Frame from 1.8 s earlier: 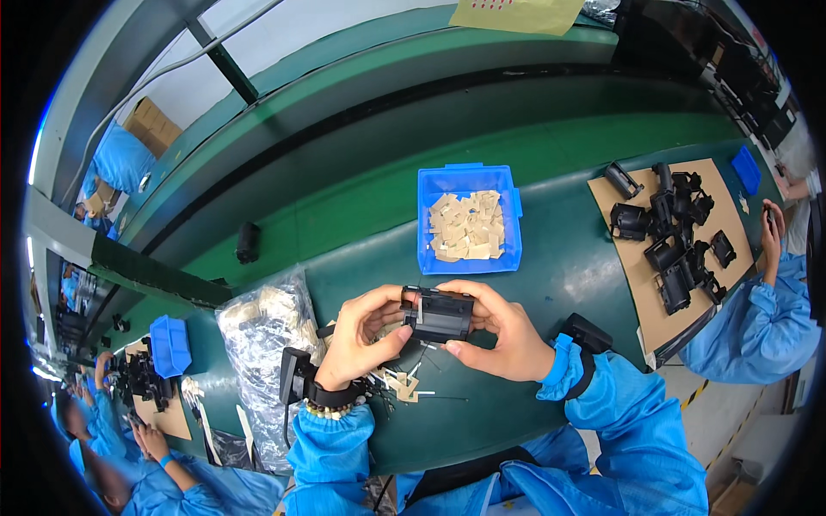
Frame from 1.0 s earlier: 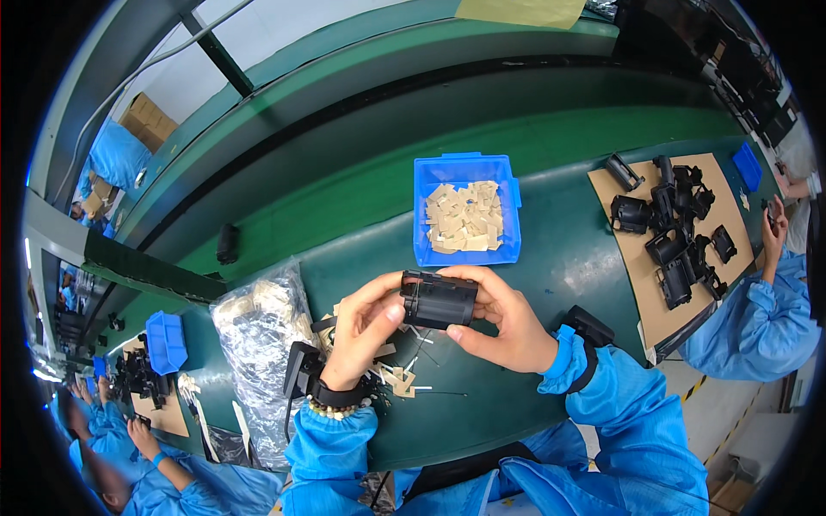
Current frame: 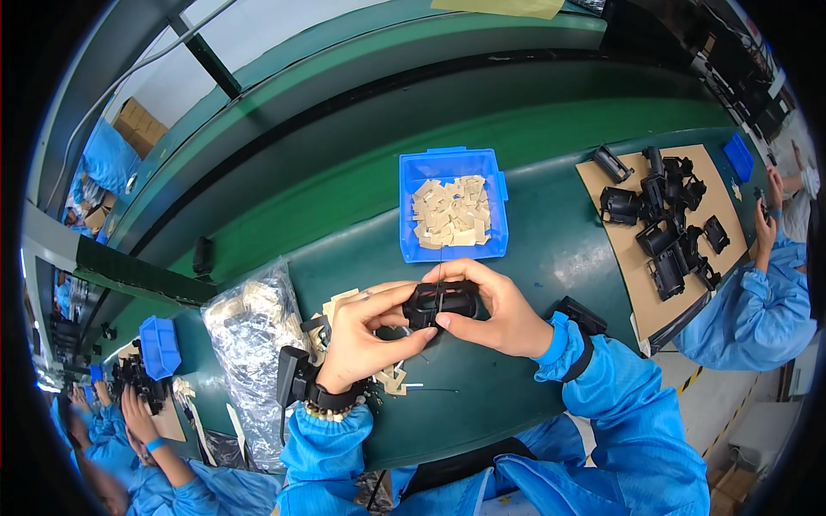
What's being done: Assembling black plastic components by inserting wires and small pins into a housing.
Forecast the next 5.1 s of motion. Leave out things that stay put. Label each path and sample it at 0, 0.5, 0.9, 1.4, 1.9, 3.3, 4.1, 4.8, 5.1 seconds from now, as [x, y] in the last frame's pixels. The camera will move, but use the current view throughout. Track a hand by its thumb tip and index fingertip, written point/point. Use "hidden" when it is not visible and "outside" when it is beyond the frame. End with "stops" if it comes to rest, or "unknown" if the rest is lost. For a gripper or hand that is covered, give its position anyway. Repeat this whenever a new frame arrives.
black plastic housing: [441, 304] [445, 304] [444, 303] [442, 304] [446, 301] [349, 216] [245, 236] stops
black plastic housing: [619, 205] [619, 205] [619, 205] [619, 205] [619, 205] [619, 205] [619, 188] [430, 353] [430, 356]
left hand: [428, 334]/[426, 285] [428, 336]/[427, 286] [426, 336]/[426, 287] [425, 336]/[425, 287] [428, 335]/[428, 285] [311, 242]/[304, 214] [351, 279]/[354, 257] [349, 295]/[342, 292] [350, 296]/[349, 291]
right hand: [443, 323]/[429, 278] [442, 322]/[429, 280] [442, 321]/[427, 280] [441, 323]/[426, 279] [442, 322]/[428, 279] [517, 249]/[512, 225] [622, 206]/[620, 196] [417, 343]/[408, 337] [414, 346]/[409, 335]

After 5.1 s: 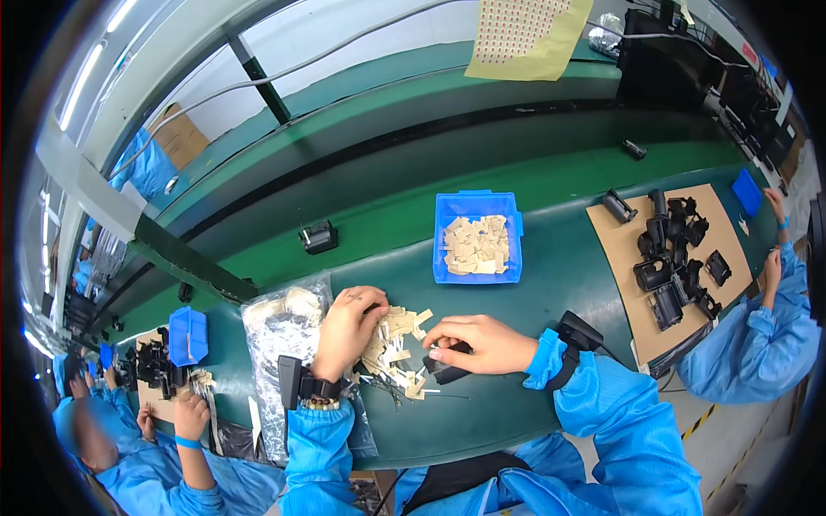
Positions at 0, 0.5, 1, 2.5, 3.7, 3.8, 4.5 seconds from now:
black plastic housing: [449, 364] [454, 364] [454, 364] [454, 364] [462, 309] stops
thin wire with adhesive tab: hidden hidden [433, 313] [441, 337] [423, 338] [429, 336] [442, 315]
left hand: [383, 311]/[382, 306] [398, 310]/[396, 306] [418, 311]/[421, 311] [433, 331]/[433, 328] [415, 327]/[406, 327] [423, 332]/[412, 333] [442, 330]/[433, 318]
right hand: [435, 355]/[431, 347] [440, 327]/[438, 312] [463, 321]/[458, 310] [453, 336]/[451, 324] [472, 330]/[452, 293] [474, 315]/[457, 281] [474, 313]/[461, 285]

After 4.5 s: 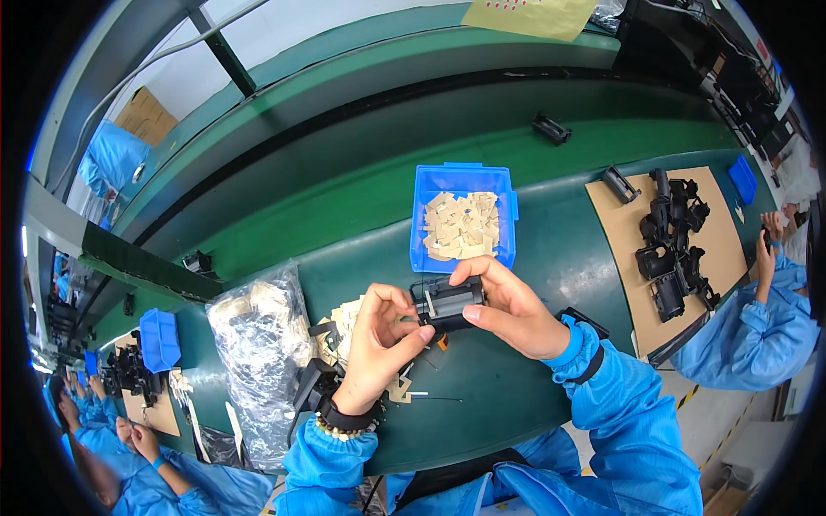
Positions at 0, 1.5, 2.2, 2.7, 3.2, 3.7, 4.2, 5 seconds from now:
black plastic housing: [450, 304] [439, 295] stops
thin wire with adhesive tab: [427, 310] [411, 292] stops
left hand: [428, 327]/[417, 314] [433, 333]/[418, 293] stops
right hand: [466, 311]/[450, 278] [450, 320]/[461, 314] [449, 319]/[461, 315] [448, 318]/[460, 314] [446, 316]/[459, 313] [451, 313]/[458, 306] [449, 314]/[458, 306] [441, 313]/[460, 272]

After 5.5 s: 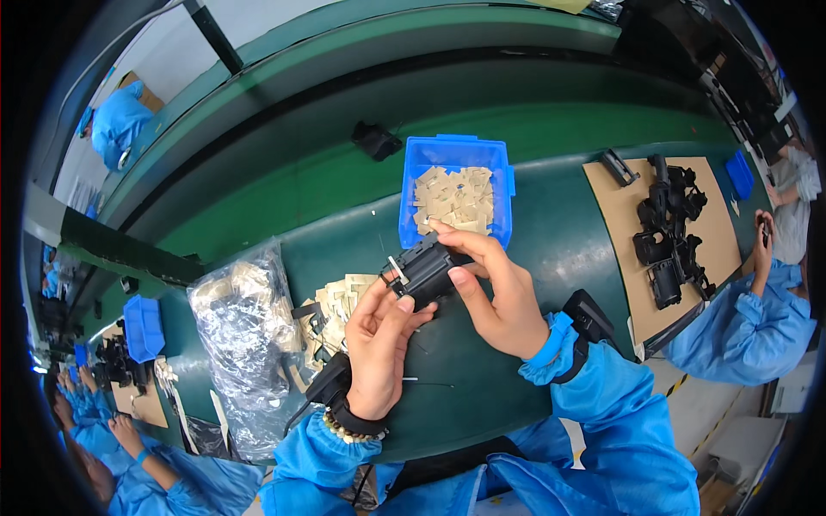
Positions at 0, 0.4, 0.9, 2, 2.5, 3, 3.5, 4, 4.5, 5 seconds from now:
black plastic housing: [425, 270] [418, 281] [415, 278] [412, 282] [471, 213] [452, 236] [430, 283] [417, 288] stops
thin wire with adhesive tab: [395, 267] [419, 263] [417, 262] [399, 298] [471, 225] [455, 253] [439, 265] [422, 278] [428, 255] [421, 263]
left hand: [405, 301]/[402, 269] [398, 289]/[386, 246] [399, 298]/[385, 275] [382, 298]/[373, 296] [399, 260]/[396, 266] [439, 270]/[426, 246] [407, 300]/[395, 300] [414, 308]/[380, 227] [390, 279]/[399, 229] [407, 286]/[399, 229]
right hand: [445, 280]/[448, 232] [438, 318]/[427, 250] [428, 316]/[432, 247] [422, 319]/[427, 257] [471, 252]/[502, 192] [458, 279]/[484, 215] [438, 313]/[457, 258] [426, 324]/[441, 256] [429, 320]/[440, 246] [428, 318]/[440, 246]

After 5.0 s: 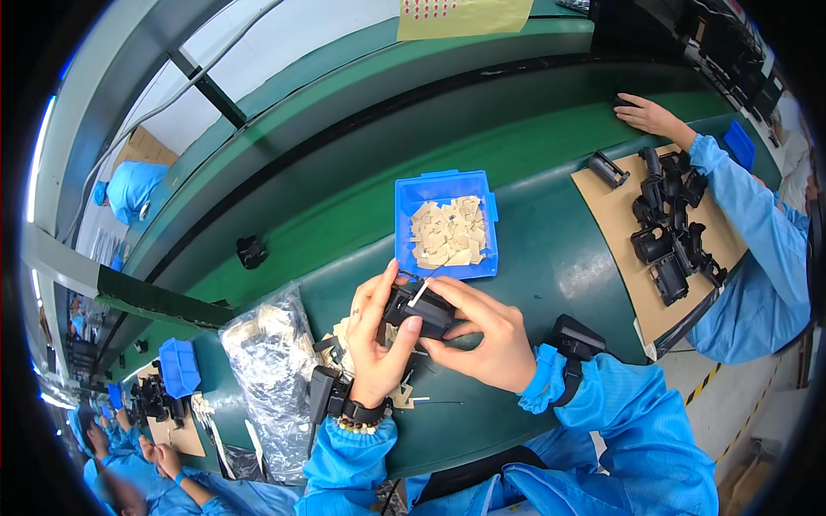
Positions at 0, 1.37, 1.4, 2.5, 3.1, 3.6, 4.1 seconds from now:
black plastic housing: [419, 310] [415, 322] [415, 323] [409, 321] [436, 311] [443, 313] [446, 317]
thin wire with adhesive tab: [418, 293] [407, 307] [407, 308] [399, 311] [427, 311] [435, 314] [438, 320]
left hand: [408, 314]/[396, 264] [391, 334]/[398, 279] [391, 334]/[399, 281] [395, 324]/[402, 289] [428, 341]/[420, 279] [432, 348]/[426, 281] [433, 353]/[430, 288]
right hand: [431, 341]/[432, 276] [434, 348]/[420, 286] [436, 348]/[419, 288] [443, 341]/[418, 300] [436, 338]/[431, 279] [440, 337]/[428, 298] [441, 339]/[433, 307]

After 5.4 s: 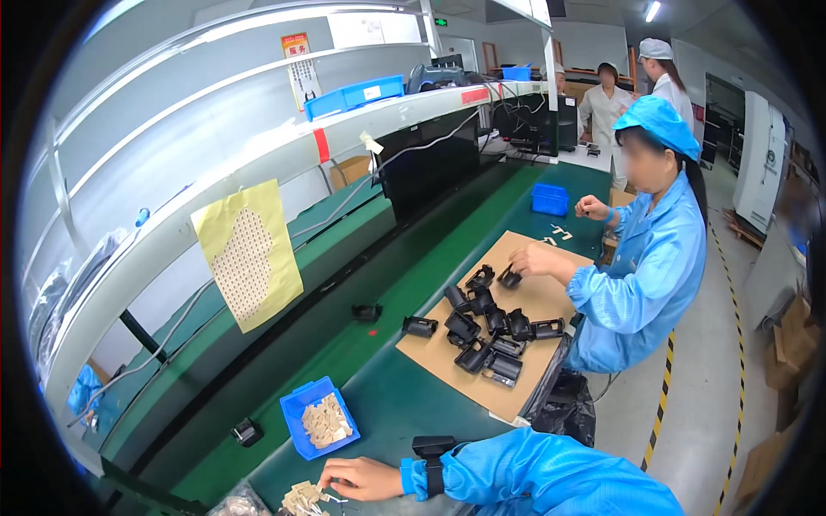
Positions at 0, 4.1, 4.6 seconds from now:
left hand: outside outside [308, 495]/[298, 490]
right hand: [336, 487]/[330, 483] outside [342, 444]/[326, 433]

